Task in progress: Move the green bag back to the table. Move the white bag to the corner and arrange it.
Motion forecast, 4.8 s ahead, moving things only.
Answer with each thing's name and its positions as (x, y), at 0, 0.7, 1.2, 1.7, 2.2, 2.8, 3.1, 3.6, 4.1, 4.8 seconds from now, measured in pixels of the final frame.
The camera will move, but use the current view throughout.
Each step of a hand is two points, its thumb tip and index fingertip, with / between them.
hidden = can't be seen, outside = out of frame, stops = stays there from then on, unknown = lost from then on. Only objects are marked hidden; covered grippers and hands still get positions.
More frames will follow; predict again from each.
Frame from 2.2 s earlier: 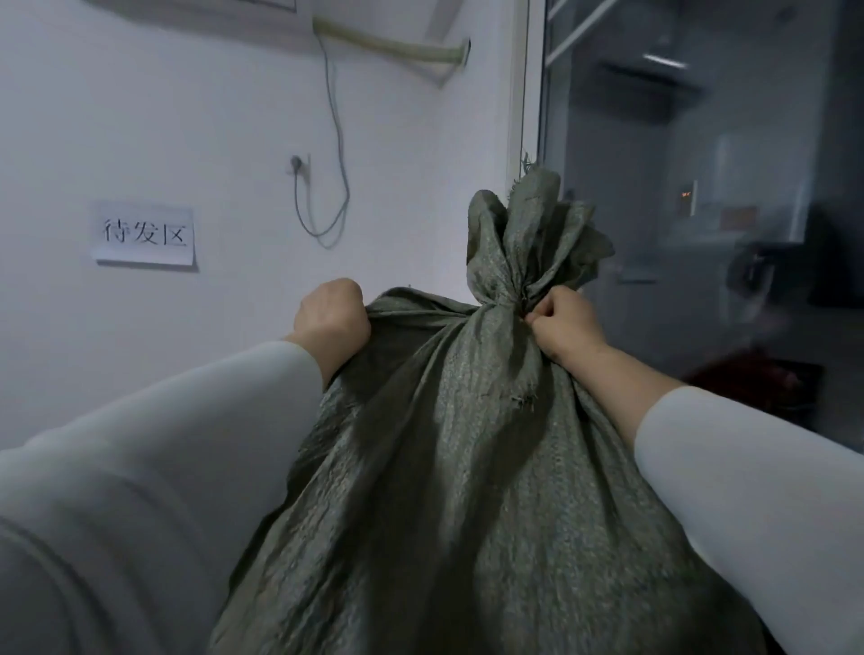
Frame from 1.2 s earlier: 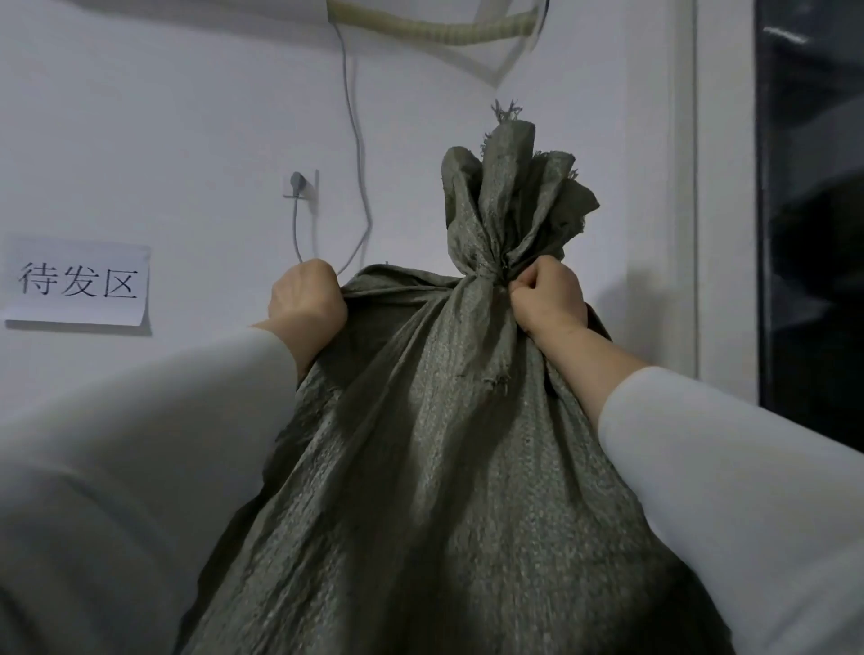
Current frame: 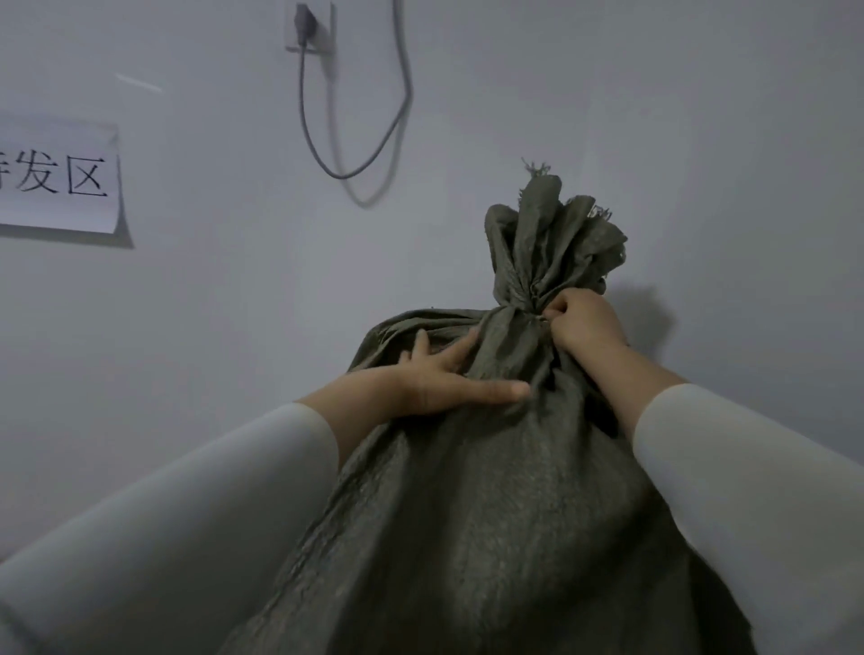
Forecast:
green woven sack: (499, 506) (498, 528) (482, 552) (477, 542) (482, 537) (458, 652) stops
left hand: (530, 394)/(481, 328) (560, 419)/(505, 366) (497, 444)/(444, 371) (503, 423)/(455, 381) (498, 417)/(456, 378) (424, 633)/(376, 586) outside unknown
right hand: (550, 309)/(546, 313) (504, 378)/(501, 369) (472, 413)/(482, 372) (476, 400)/(485, 373) (475, 399)/(485, 371) outside/(429, 575) outside unknown

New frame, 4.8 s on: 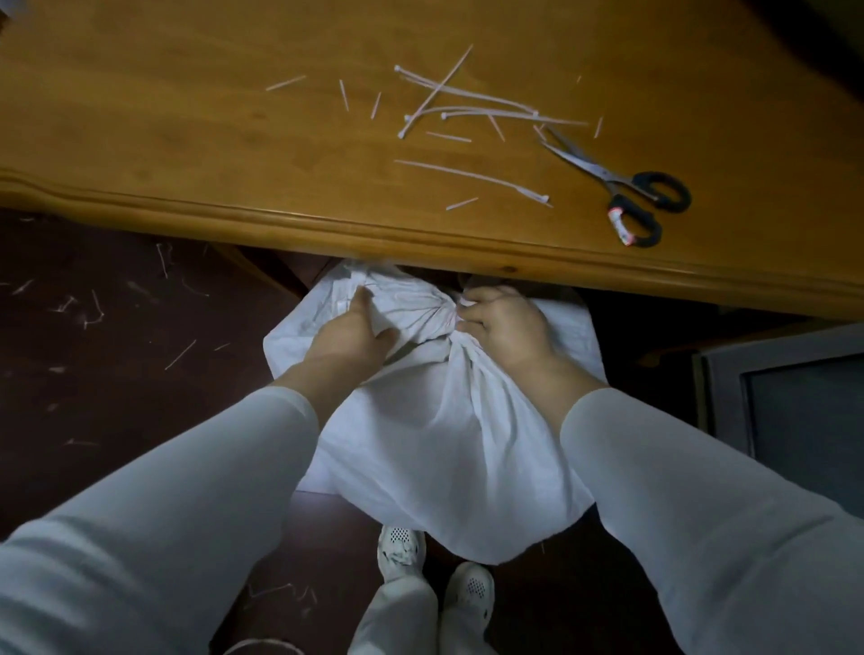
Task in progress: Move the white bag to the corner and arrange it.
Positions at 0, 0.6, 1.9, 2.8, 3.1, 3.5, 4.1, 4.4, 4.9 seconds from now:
white woven sack: (445, 432) (443, 433) outside hidden hidden hidden hidden hidden hidden
left hand: (395, 324)/(363, 280) (415, 381)/(348, 318) outside unknown
right hand: (460, 318)/(453, 311) (458, 323)/(466, 324) outside unknown

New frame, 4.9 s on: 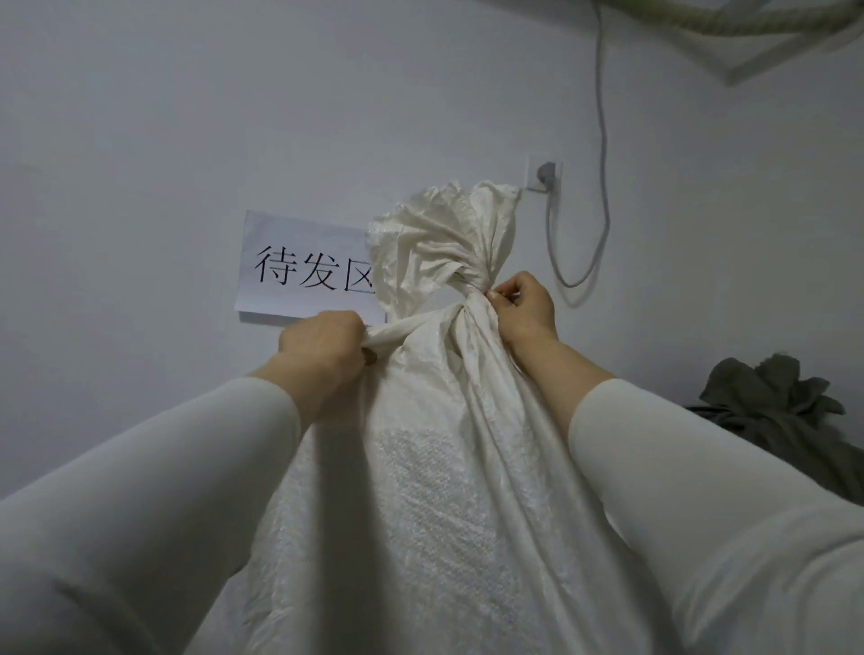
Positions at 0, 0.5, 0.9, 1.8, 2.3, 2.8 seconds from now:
white woven sack: (432, 513) (426, 537) (484, 540) (472, 558) (477, 569) (466, 569)
left hand: (370, 347)/(353, 342) (443, 466)/(423, 369) (454, 432)/(420, 391) (465, 508)/(399, 444) (504, 496)/(462, 434) (503, 501)/(467, 441)
right hand: (494, 291)/(500, 298) (468, 314)/(470, 318) (488, 445)/(498, 405) (514, 482)/(536, 458) (530, 486)/(537, 466) (536, 495)/(536, 476)

